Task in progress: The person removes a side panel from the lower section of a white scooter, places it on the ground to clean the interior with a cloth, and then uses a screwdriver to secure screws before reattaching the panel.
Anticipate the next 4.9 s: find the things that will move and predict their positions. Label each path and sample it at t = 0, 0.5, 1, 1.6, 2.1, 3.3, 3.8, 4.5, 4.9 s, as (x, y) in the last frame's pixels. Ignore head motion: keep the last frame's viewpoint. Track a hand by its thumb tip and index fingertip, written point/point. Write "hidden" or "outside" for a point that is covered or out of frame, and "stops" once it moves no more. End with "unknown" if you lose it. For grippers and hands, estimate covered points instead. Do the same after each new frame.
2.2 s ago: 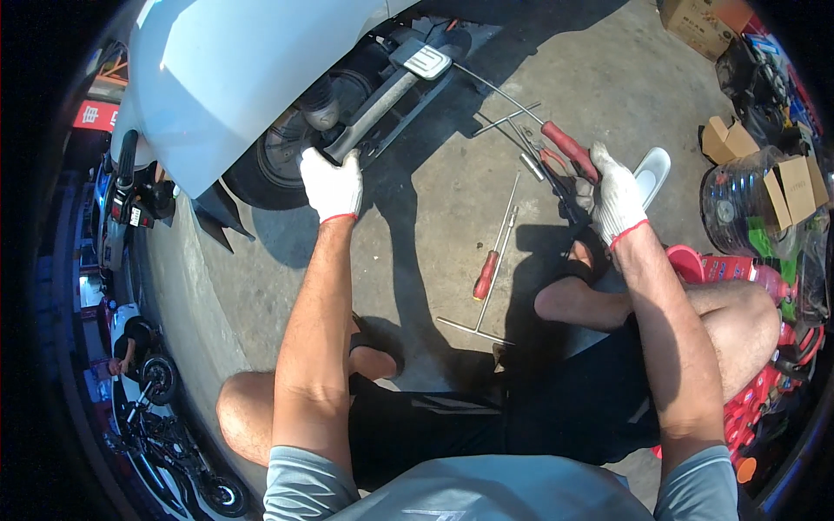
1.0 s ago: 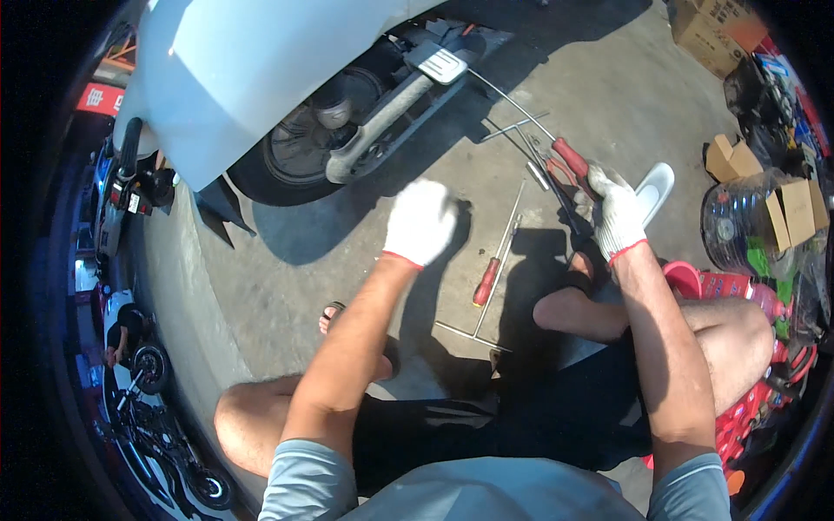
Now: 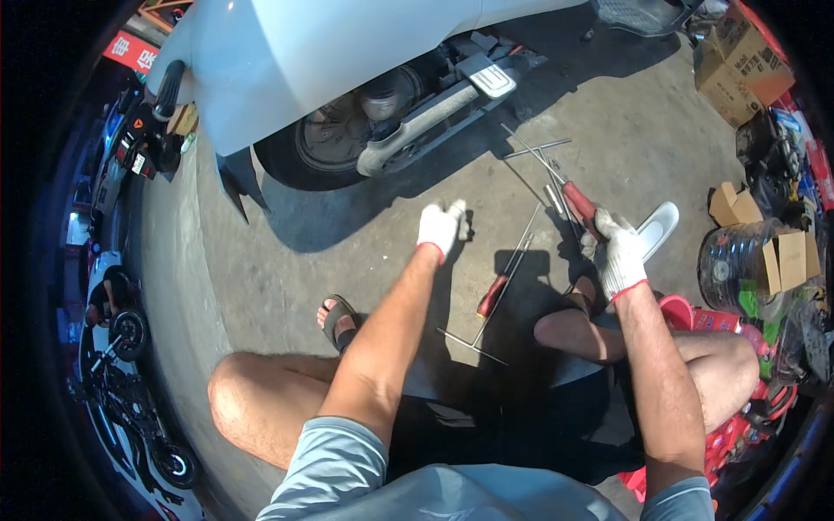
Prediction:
long red-handled screwdriver: (558, 178) (508, 245) (502, 245) (492, 232) (485, 225) stops
left hand: (464, 201)/(463, 215) (418, 164)/(429, 169) (417, 168)/(429, 174) (424, 150)/(434, 147) (420, 149)/(430, 145) (434, 150)/(441, 151) (434, 149)/(441, 151) (435, 151)/(440, 158) (432, 149)/(440, 160)
right hand: (601, 210)/(589, 207) (557, 285)/(554, 274) (549, 282)/(551, 268) (534, 277)/(527, 271) (521, 270)/(520, 260) (532, 275)/(520, 272) (539, 272)/(526, 269) (524, 279)/(522, 269) (531, 276)/(518, 274)

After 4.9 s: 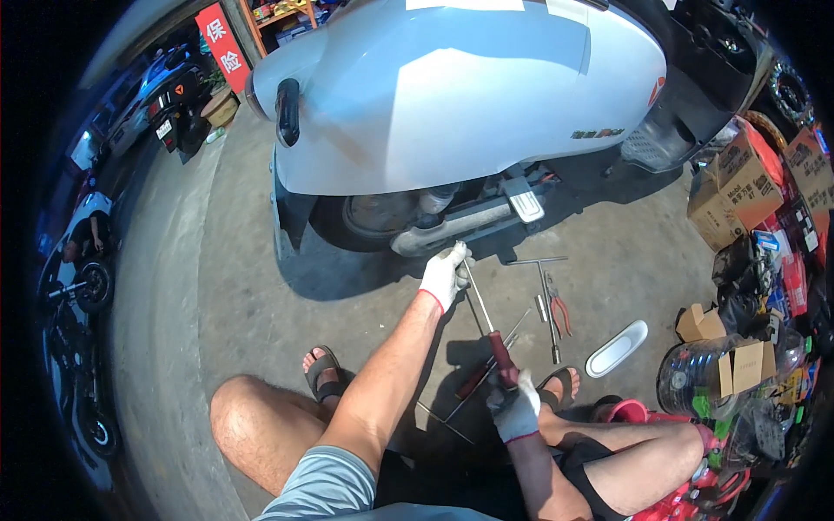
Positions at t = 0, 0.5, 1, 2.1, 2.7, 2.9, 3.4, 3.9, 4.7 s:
left hand: (463, 243)/(466, 255) (464, 245)/(471, 250) (461, 245)/(468, 249) (470, 258)/(482, 268) (496, 301)/(519, 317) (500, 297)/(502, 325) (501, 300)/(508, 321) (503, 301)/(508, 321) (496, 303)/(507, 319)
right hand: (518, 369)/(506, 366) (522, 366)/(512, 363) (523, 369)/(512, 362) (511, 364)/(517, 354) (499, 370)/(515, 358) (499, 369)/(516, 359) (505, 364)/(511, 357) stops

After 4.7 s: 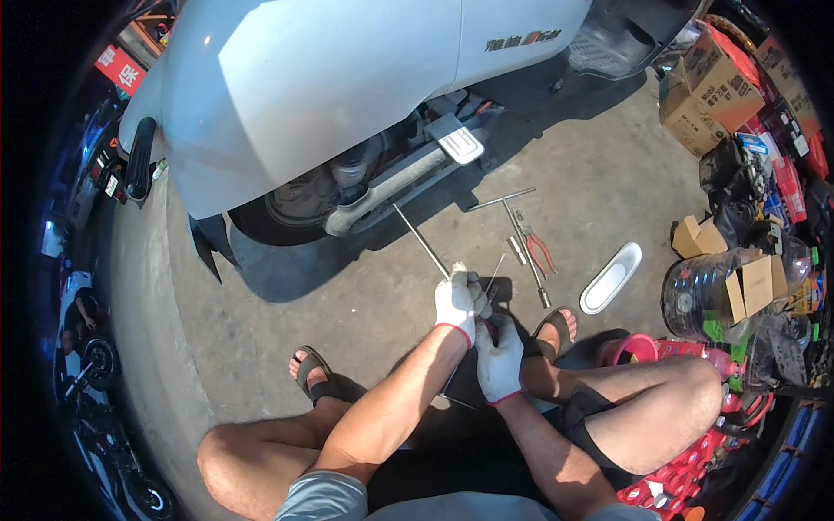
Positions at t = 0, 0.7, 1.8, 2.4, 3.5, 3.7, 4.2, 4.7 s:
long red-handled screwdriver: (448, 276) (458, 278) (540, 239) (552, 228) (557, 220) (550, 220) (551, 225) (545, 229)
left hand: (458, 261)/(473, 278) (463, 257)/(473, 276) (521, 212)/(531, 223) (534, 212)/(546, 221) (551, 225)/(560, 224) (546, 226)/(555, 227) (549, 225)/(549, 229) (547, 228)/(552, 233)
right hand: (481, 327)/(486, 319) (471, 321)/(477, 316) (533, 281)/(548, 271) (556, 268)/(566, 255) (561, 259)/(576, 256) (557, 259)/(571, 253) (555, 259)/(566, 255) (549, 257)/(551, 247)

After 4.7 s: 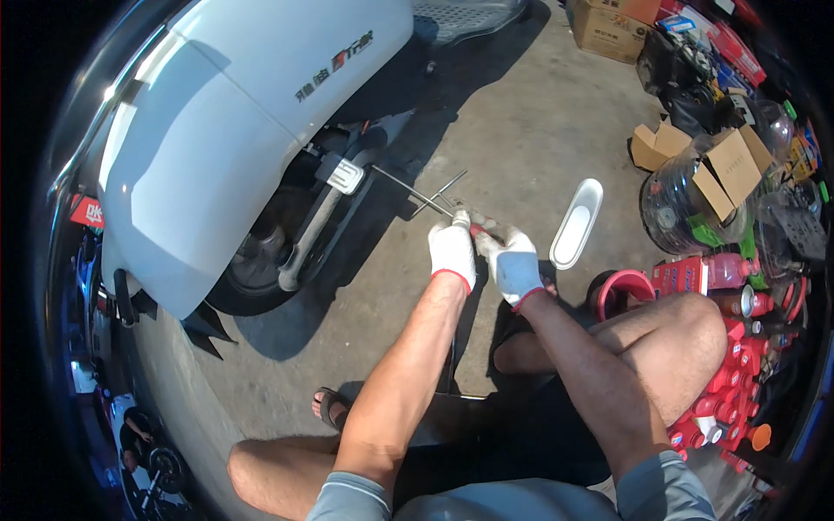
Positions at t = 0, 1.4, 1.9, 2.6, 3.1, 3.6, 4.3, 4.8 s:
long red-handled screwdriver: (447, 215) (440, 325) (446, 316) stops
white oval side panel: (576, 224) (570, 224) (398, 263) (343, 270) (332, 250) (320, 251) (337, 231) (338, 222)
left hand: (461, 210)/(469, 213) (435, 342)/(434, 338) (418, 311)/(409, 308) (399, 302)/(395, 298) (401, 299)/(393, 296) (308, 276)/(322, 267) (302, 275)/(314, 265) (286, 289)/(301, 276)
right hand: (477, 236)/(481, 224) (562, 230)/(586, 229) (431, 256)/(412, 256) (364, 252)/(360, 248) (348, 232)/(348, 227) (338, 232)/(339, 230) (337, 220)/(365, 207) (323, 223)/(353, 204)

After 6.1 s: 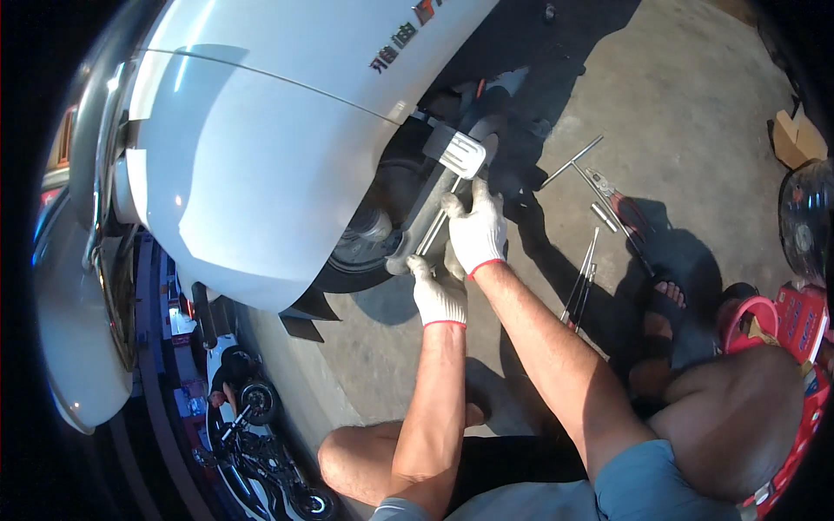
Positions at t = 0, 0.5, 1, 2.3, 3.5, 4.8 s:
left hand: (404, 256)/(428, 240) (423, 266)/(377, 258) (432, 251)/(388, 252) (413, 271)/(434, 264) (440, 266)/(397, 257) (426, 260)/(403, 250)
right hand: (446, 201)/(479, 171) (444, 196)/(474, 178) (448, 196)/(478, 175) (452, 192)/(482, 166) (454, 237)/(447, 229) (452, 247)/(447, 249)

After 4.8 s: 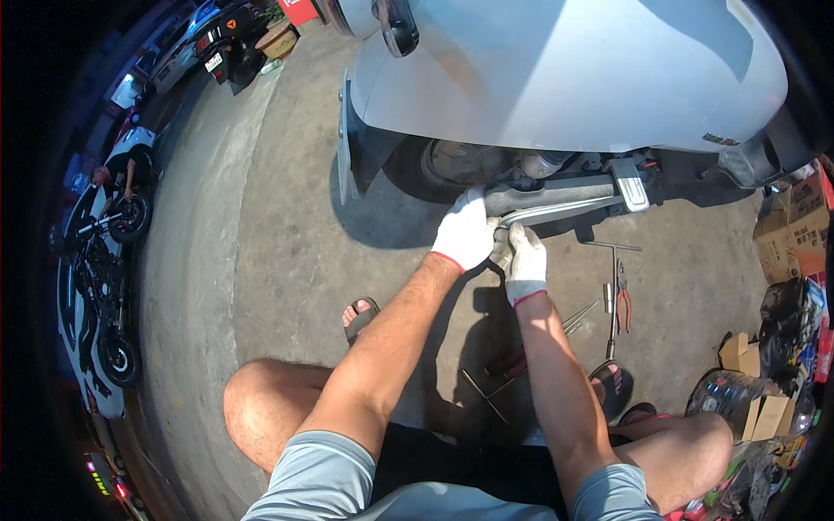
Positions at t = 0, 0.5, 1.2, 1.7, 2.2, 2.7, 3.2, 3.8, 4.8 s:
red screwdriver with yellowish end cap: (567, 323) (567, 323) (567, 323) (567, 323) (567, 323) (567, 323) (541, 345) (543, 349) (461, 331)
left hand: (494, 218)/(480, 192) (491, 225)/(477, 189) (503, 228)/(480, 204) (503, 227)/(479, 204) (508, 223)/(485, 200) (498, 222)/(474, 194) (507, 223)/(484, 196) stops
right hand: (517, 227)/(506, 223) (513, 222)/(497, 222) (502, 226)/(507, 234) (502, 225)/(504, 232) (509, 228)/(501, 228) (552, 301)/(549, 306) (528, 351)/(554, 340) (524, 349)/(548, 350) (442, 346)/(442, 339)

